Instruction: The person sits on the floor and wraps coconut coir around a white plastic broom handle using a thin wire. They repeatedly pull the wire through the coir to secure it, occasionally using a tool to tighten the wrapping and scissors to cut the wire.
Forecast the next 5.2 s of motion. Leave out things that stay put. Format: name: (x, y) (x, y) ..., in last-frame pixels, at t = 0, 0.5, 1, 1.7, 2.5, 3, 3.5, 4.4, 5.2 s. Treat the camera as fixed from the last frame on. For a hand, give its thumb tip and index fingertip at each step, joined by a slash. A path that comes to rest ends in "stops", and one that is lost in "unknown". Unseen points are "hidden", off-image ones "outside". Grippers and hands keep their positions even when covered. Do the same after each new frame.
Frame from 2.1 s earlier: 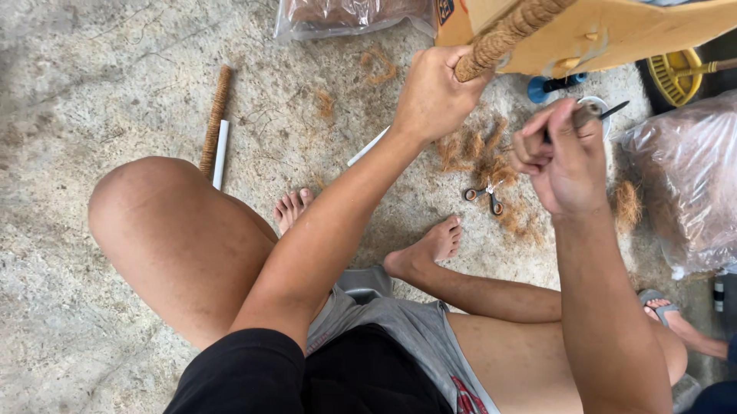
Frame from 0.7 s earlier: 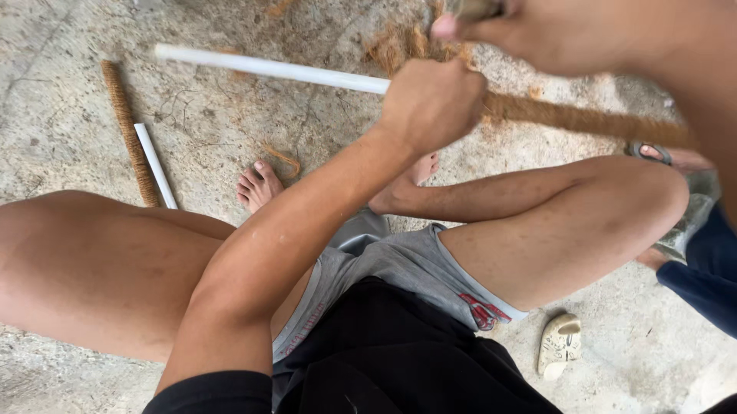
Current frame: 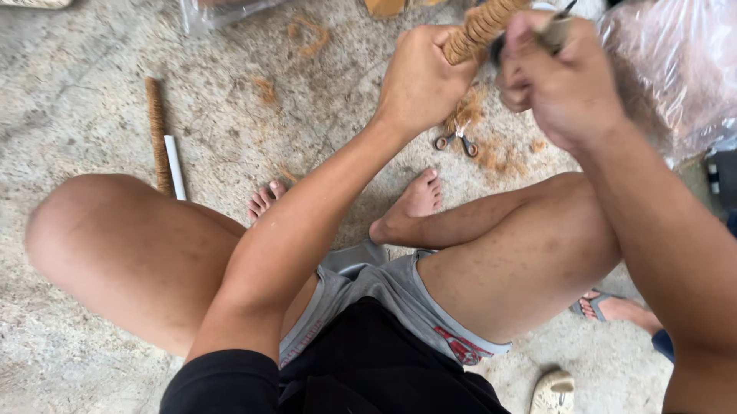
long coir-wrapped white pole: (463, 46) (456, 31) (444, 43) (450, 38) (400, 13) (454, 125) (502, 184) (370, 3) (470, 72)
small tube spool of thin wire: (550, 37) (510, 32) (500, 48) (497, 52) (410, 143) (456, 94) (463, 77) (478, 43) (406, 104)
left hand: (482, 55)/(475, 69) (471, 46)/(451, 15) (468, 55)/(465, 37) (460, 40)/(458, 46) (420, 6)/(419, 15) (483, 122)/(480, 123) (500, 195)/(490, 169) outside/(390, 23) (454, 87)/(437, 83)
right hand: (507, 30)/(492, 55) (453, 30)/(492, 64) (451, 45)/(491, 76) (453, 33)/(477, 72) (381, 139)/(409, 144) (444, 111)/(470, 99) (497, 87)/(524, 112) (446, 31)/(455, 88) (407, 113)/(435, 110)

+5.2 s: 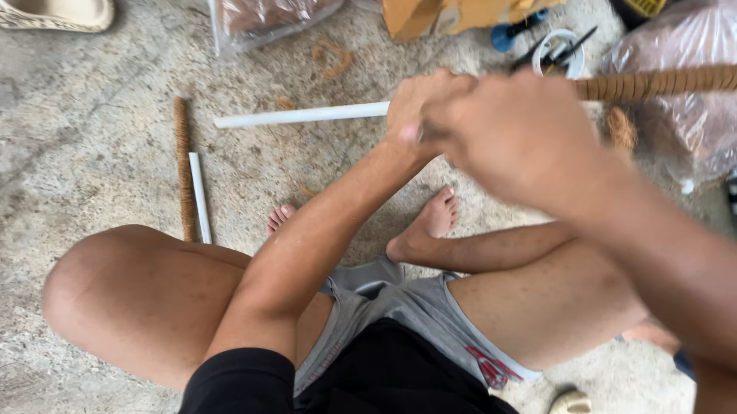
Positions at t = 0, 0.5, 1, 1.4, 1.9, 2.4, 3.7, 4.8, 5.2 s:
long coir-wrapped white pole: (495, 94) (509, 198) (457, 72) (456, 72) (447, 75) (439, 80) (409, 59) (486, 165) (484, 171)
small tube spool of thin wire: (431, 131) (531, 97) (533, 82) (509, 88) (489, 109) (514, 60) (535, 89) (444, 121) (429, 131)
left hand: (478, 109)/(461, 104) (484, 185)/(499, 180) (478, 88)/(478, 96) (465, 90)/(457, 77) (485, 86)/(494, 79) (481, 86)/(478, 64) (433, 56)/(423, 84) (473, 165)/(468, 156) (476, 177)/(465, 169)
right hand: (431, 141)/(459, 138) (499, 113)/(520, 136) (502, 78)/(479, 90) (461, 85)/(467, 80) (448, 102)/(451, 109) (489, 57)/(476, 87) (519, 75)/(492, 112) (425, 139)/(469, 144) (415, 150)/(464, 153)

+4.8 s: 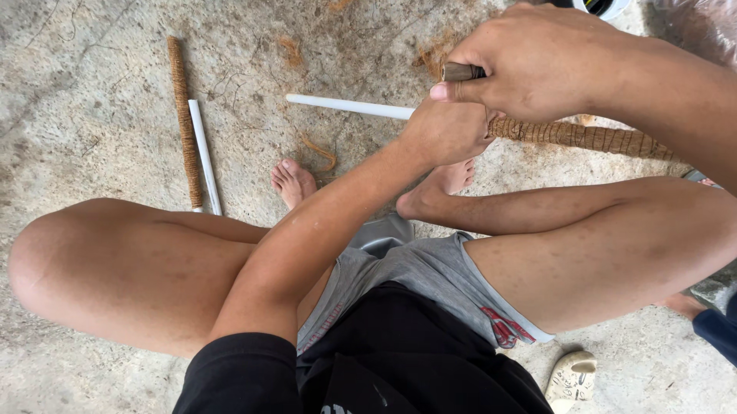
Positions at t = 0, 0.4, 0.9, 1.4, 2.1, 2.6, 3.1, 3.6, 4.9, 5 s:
long coir-wrapped white pole: (504, 128) (501, 135) (486, 167) (403, 31) outside outside (503, 48) (586, 289) (439, 135) (422, 130)
small tube spool of thin wire: (461, 72) (442, 85) (481, 67) (463, 24) outside (416, 80) (439, 95) outside (579, 180) (552, 171)
left hand: (490, 127)/(486, 117) (493, 142)/(481, 132) (467, 160)/(479, 152) (420, 33)/(417, 11) outside outside (491, 54)/(474, 49) (547, 272)/(537, 259) (480, 153)/(457, 178) (463, 142)/(443, 169)
right hand: (438, 93)/(488, 100) (425, 107)/(482, 112) (448, 94)/(496, 107) outside/(424, 4) outside (375, 98)/(409, 97) (415, 100)/(451, 94) (676, 181)/(699, 197) (557, 175)/(521, 185) (529, 165)/(500, 177)

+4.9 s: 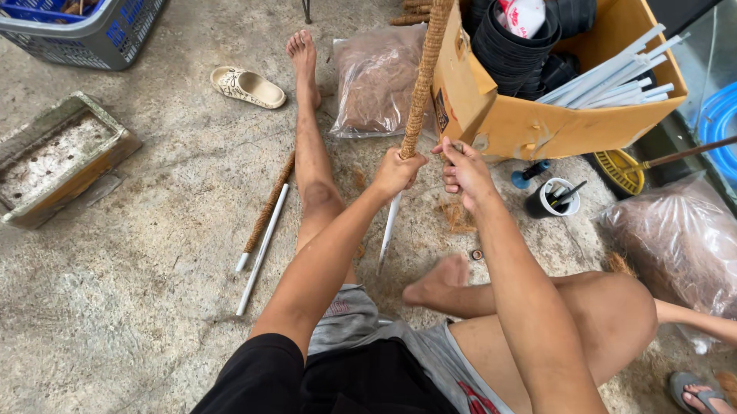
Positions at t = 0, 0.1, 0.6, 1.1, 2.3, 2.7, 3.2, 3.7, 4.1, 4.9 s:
long coir-wrapped white pole: (409, 143) (403, 146) (393, 136) (385, 136) (390, 125) (405, 71) (387, 88) (388, 111) (395, 117) (400, 118)
small tube spool of thin wire: (457, 148) (449, 150) (436, 134) (426, 128) (436, 120) (454, 67) (432, 78) (420, 101) (421, 105) (432, 103)
left hand: (426, 160)/(416, 171) (420, 159)/(411, 172) (408, 150)/(401, 164) (401, 145)/(397, 157) (405, 136)/(400, 151) (419, 78)/(418, 87) (405, 93)/(405, 104) (400, 120)/(397, 130) (404, 122)/(403, 134) (414, 118)/(411, 131)
right hand: (447, 140)/(438, 154) (439, 141)/(431, 156) (424, 129)/(419, 143) (415, 123)/(410, 137) (423, 116)/(417, 130) (439, 56)/(432, 72) (417, 75)/(417, 89) (412, 98)/(408, 110) (410, 102)/(406, 112) (424, 98)/(417, 111)

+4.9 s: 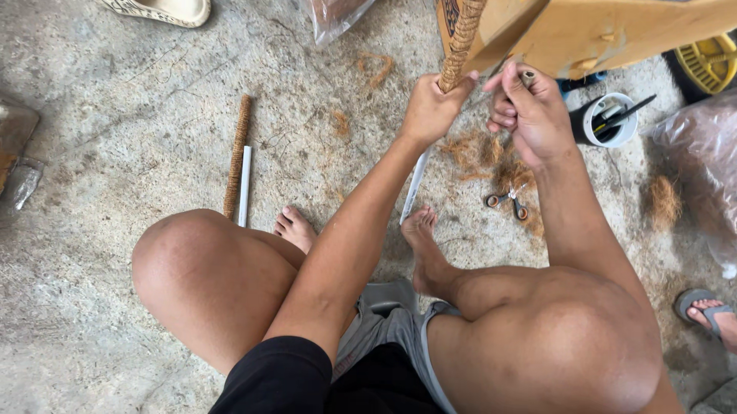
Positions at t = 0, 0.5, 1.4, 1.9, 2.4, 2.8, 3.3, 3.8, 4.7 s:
long coir-wrapped white pole: (449, 78) (473, 69) (549, 141) (555, 197) (528, 102) (514, 88) (518, 79) (528, 68) (548, 199)
small tube spool of thin wire: (526, 79) (499, 130) (555, 129) (587, 129) (595, 101) (589, 78) (588, 96) (521, 154) (593, 127)
left hand: (476, 79)/(469, 103) (486, 74)/(476, 94) (518, 127)/(512, 127) (534, 171)/(528, 171) (560, 120)/(538, 127) (545, 100)/(527, 103) (547, 86)/(532, 105) (535, 77)/(520, 84) (527, 178)/(519, 178)
right hand: (509, 67)/(493, 95) (466, 133)/(502, 150) (544, 95)/(571, 93) (561, 134)/(583, 160) (585, 87)/(560, 105) (578, 63)/(551, 81) (566, 95)/(562, 132) (488, 156)/(520, 171) (567, 130)/(597, 155)

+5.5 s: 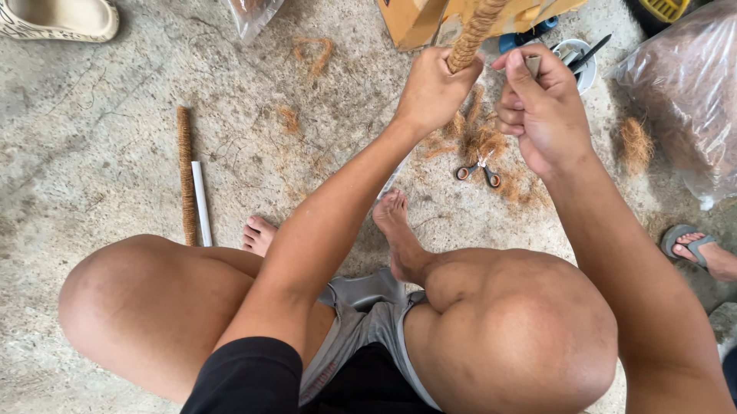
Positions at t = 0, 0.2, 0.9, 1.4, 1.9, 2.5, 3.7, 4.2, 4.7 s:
long coir-wrapped white pole: (461, 58) (442, 47) (462, 37) (498, 144) (496, 163) (453, 69) (451, 62) (485, 175) (483, 128)
small tube spool of thin wire: (531, 66) (515, 49) (454, 137) (525, 64) (536, 87) (523, 61) (415, 153) (506, 64) (533, 89)
left hand: (482, 58)/(476, 73) (465, 53)/(458, 76) (461, 41)/(451, 54) (474, 128)/(466, 128) (477, 159)/(482, 143) (474, 80)/(470, 96) (447, 69)/(430, 80) (463, 160)/(451, 162) (495, 137)/(472, 146)
right hand: (513, 56)/(502, 75) (498, 42)/(492, 66) (422, 133)/(452, 147) (498, 63)/(511, 67) (517, 94)/(541, 120) (508, 52)/(499, 77) (407, 160)/(434, 150) (480, 92)/(522, 94) (516, 85)/(523, 115)

